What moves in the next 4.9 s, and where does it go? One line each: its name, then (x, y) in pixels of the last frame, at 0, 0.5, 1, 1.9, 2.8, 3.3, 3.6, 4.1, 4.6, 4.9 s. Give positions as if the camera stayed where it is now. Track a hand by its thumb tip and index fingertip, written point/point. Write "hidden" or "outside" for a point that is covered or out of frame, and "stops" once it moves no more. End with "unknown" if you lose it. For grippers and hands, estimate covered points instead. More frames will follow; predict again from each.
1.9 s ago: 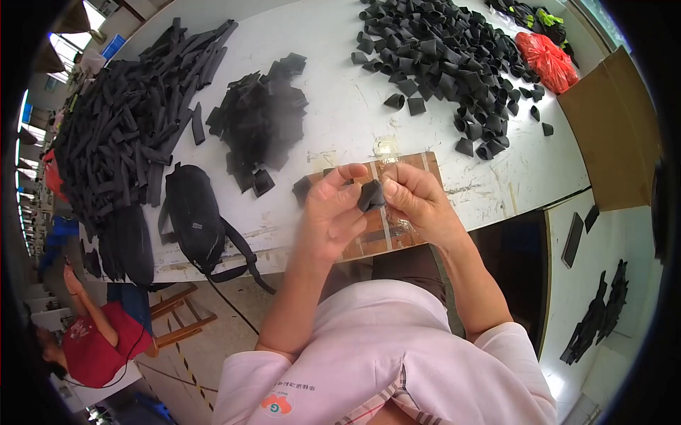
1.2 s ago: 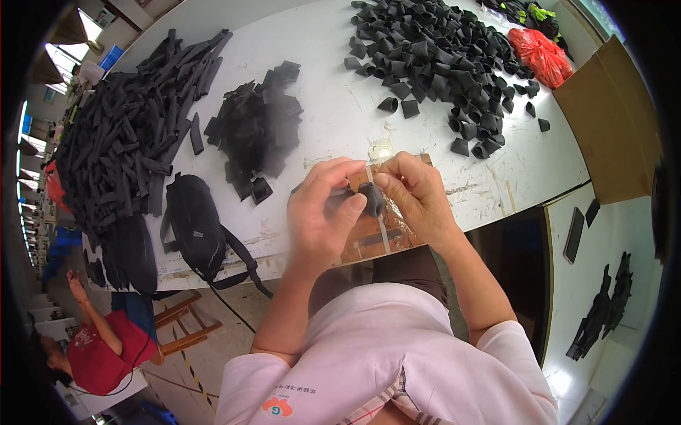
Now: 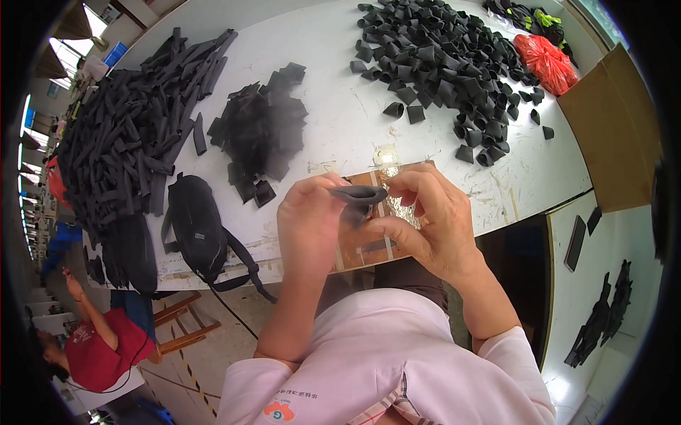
small black fabric sleeve: (359, 194) (358, 202) (433, 69) hidden hidden hidden hidden hidden hidden hidden
small black fabric sleeve: hidden hidden (356, 205) (381, 255) (388, 256) (383, 238) (374, 242) (377, 242) (371, 201) (366, 203)
left hand: (323, 193)/(331, 188) (339, 195)/(343, 185) (355, 211)/(343, 201) (368, 257)/(373, 254) (371, 252)/(375, 246) (371, 247)/(373, 244) (368, 240)/(368, 238) (370, 238)/(371, 226) (349, 198)/(358, 176) (343, 198)/(353, 182)
right hand: (384, 205)/(393, 196) (378, 210)/(385, 203) (441, 95)/(423, 108) (390, 243)/(383, 248) (396, 237)/(398, 251) (393, 235)/(404, 226) (379, 246)/(380, 239) (391, 233)/(394, 240) (379, 173)/(378, 200) (375, 177)/(377, 202)

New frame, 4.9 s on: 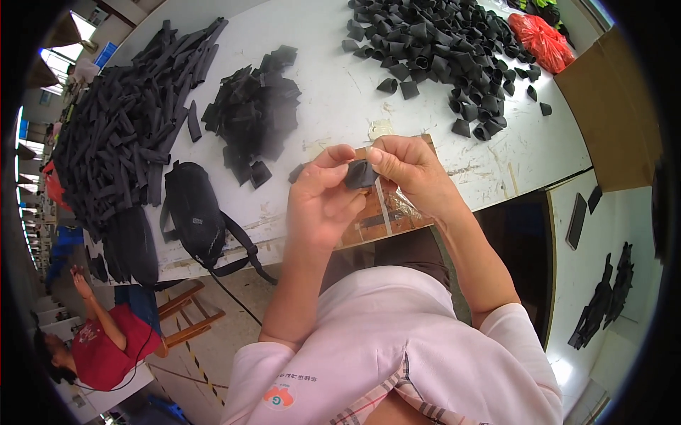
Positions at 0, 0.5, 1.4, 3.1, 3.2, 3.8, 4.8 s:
small black fabric sleeve: (361, 174) (367, 170) (365, 165) (349, 162) (346, 162) (440, 96) (440, 96)
left hand: (337, 169)/(348, 153) (372, 168)/(372, 151) (357, 168)/(356, 156) (349, 173)/(345, 167) (345, 171)/(340, 165) (337, 176)/(338, 173) (323, 202)/(327, 204)
right hand: (370, 147)/(373, 173) (381, 154)/(382, 164) (375, 173)/(376, 167) (387, 158)/(384, 153) (384, 153)/(380, 147) (395, 197)/(391, 208) (343, 199)/(342, 205)

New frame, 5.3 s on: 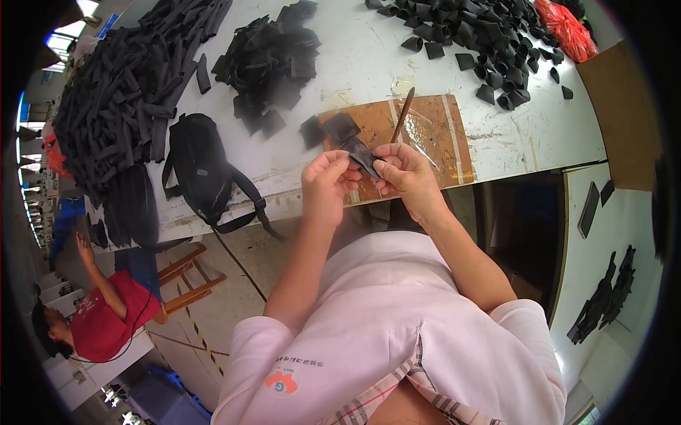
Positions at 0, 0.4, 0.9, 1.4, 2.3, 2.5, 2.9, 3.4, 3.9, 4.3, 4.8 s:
small black fabric sleeve: (362, 157) (361, 157) (358, 158) (357, 154) (397, 105) (400, 119) (400, 108) (394, 116) (499, 9) hidden hidden
small black fabric sleeve: hidden hidden hidden hidden hidden hidden hidden hidden (364, 152) (352, 160) (395, 159)
left hand: (344, 156)/(349, 157) (351, 163)/(353, 161) (350, 168)/(351, 165) (363, 168)/(363, 165) (372, 99)/(386, 87) (383, 108)/(386, 92) (388, 99)/(390, 90) (373, 112)/(376, 104) (364, 143)/(353, 134) (338, 159)/(331, 155) (371, 167)/(377, 156)
right hand: (376, 163)/(376, 156) (377, 162)/(376, 156) (375, 167)/(374, 159) (372, 170)/(376, 167) (411, 83)/(411, 111) (406, 95)/(403, 121) (401, 123)/(410, 99) (409, 118)/(414, 115) (477, 43)/(456, 56) (383, 174)/(387, 182) (398, 153)/(388, 159)

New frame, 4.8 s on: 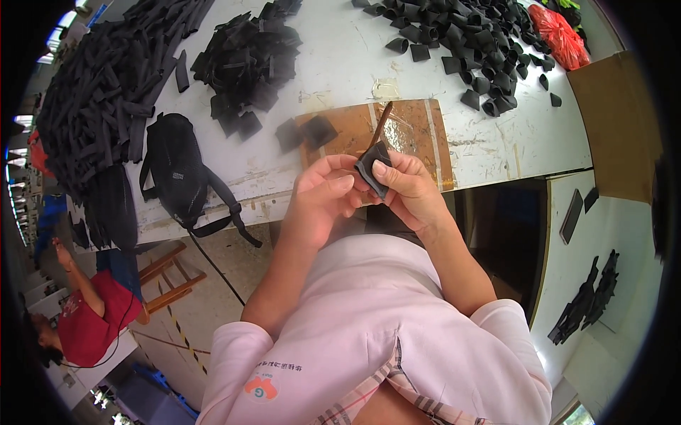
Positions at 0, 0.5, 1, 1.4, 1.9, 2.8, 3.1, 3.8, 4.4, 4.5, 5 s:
small black fabric sleeve: (373, 168) (363, 168) (354, 161) (365, 171) (373, 133) (362, 112) (363, 121) hidden hidden hidden hidden
small black fabric sleeve: (318, 132) (318, 132) (318, 132) (318, 132) (318, 132) hidden hidden hidden (323, 142) (345, 160) (383, 163)
left hand: (347, 176)/(355, 163) (352, 176)/(353, 171) (340, 162)/(334, 154) (347, 167)/(347, 159) (348, 119)/(361, 106) (329, 104)/(335, 96) (329, 116)/(335, 109) (338, 132)/(327, 129) (325, 146)/(321, 146) (337, 153)/(337, 155) (368, 176)/(369, 166)
right hand: (376, 161)/(366, 167) (370, 169)/(377, 165) (366, 169)/(369, 160) (380, 160)/(383, 172) (385, 100)/(380, 127) (373, 133)/(389, 115) (380, 128)/(388, 125) (412, 130)/(400, 140) (373, 183)/(376, 181) (369, 182)/(376, 171) (395, 157)/(385, 160)

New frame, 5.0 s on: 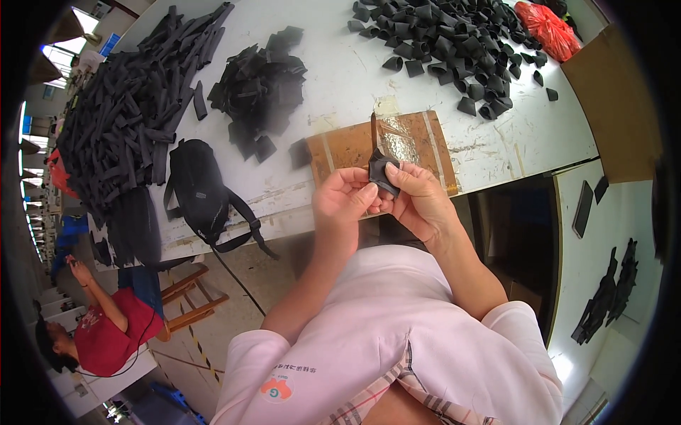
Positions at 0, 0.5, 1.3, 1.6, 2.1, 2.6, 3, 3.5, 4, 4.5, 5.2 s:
small black fabric sleeve: (383, 174) (369, 177) (377, 149) (367, 145) (376, 135) (364, 131) (351, 131) (371, 130) hidden hidden hidden
small black fabric sleeve: (300, 153) (300, 153) (300, 153) (300, 153) (300, 153) (300, 153) (300, 153) (300, 153) (329, 160) (367, 170) (391, 174)
left hand: (367, 185)/(369, 176) (368, 184)/(365, 182) (348, 142)/(351, 125) (348, 136)/(357, 119) (365, 130)/(364, 114) (371, 125)/(372, 119) (317, 127)/(329, 116) (363, 135)/(363, 134) (312, 152)/(302, 152) (375, 192)/(382, 184) (381, 182)/(383, 177)
right hand: (391, 165)/(383, 170) (377, 185)/(385, 173) (390, 130)/(388, 153) (374, 116)/(378, 143) (371, 141)/(378, 122) (370, 140)/(374, 127) (378, 137)/(379, 130) (395, 119)/(393, 126) (385, 162)/(379, 175) (378, 164)/(373, 171) (390, 168)/(392, 168)

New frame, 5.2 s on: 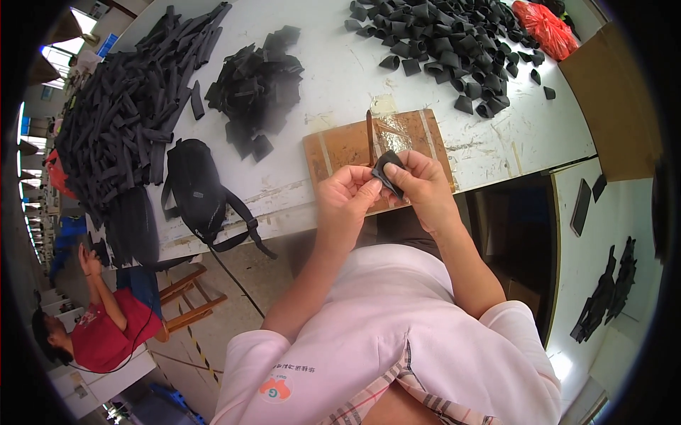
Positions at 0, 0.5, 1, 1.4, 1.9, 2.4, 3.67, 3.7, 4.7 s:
small black fabric sleeve: (387, 173) (362, 164) (359, 174) (359, 122) (369, 125) (371, 126) hidden hidden hidden
left hand: (377, 182)/(379, 176) (357, 177)/(355, 173) (347, 172)/(345, 159) (337, 135)/(351, 108) (358, 131)/(359, 107) (357, 127)/(364, 115) (404, 324)/(451, 377) (333, 322)/(347, 386) (265, 120)/(266, 118)
right hand: (386, 167)/(388, 168) (373, 178)/(375, 170) (376, 169)/(381, 178) (374, 103)/(376, 126) (377, 125)/(381, 117) (370, 142)/(377, 133) (402, 118)/(404, 120) (399, 121)/(402, 122) (397, 128)/(400, 132)

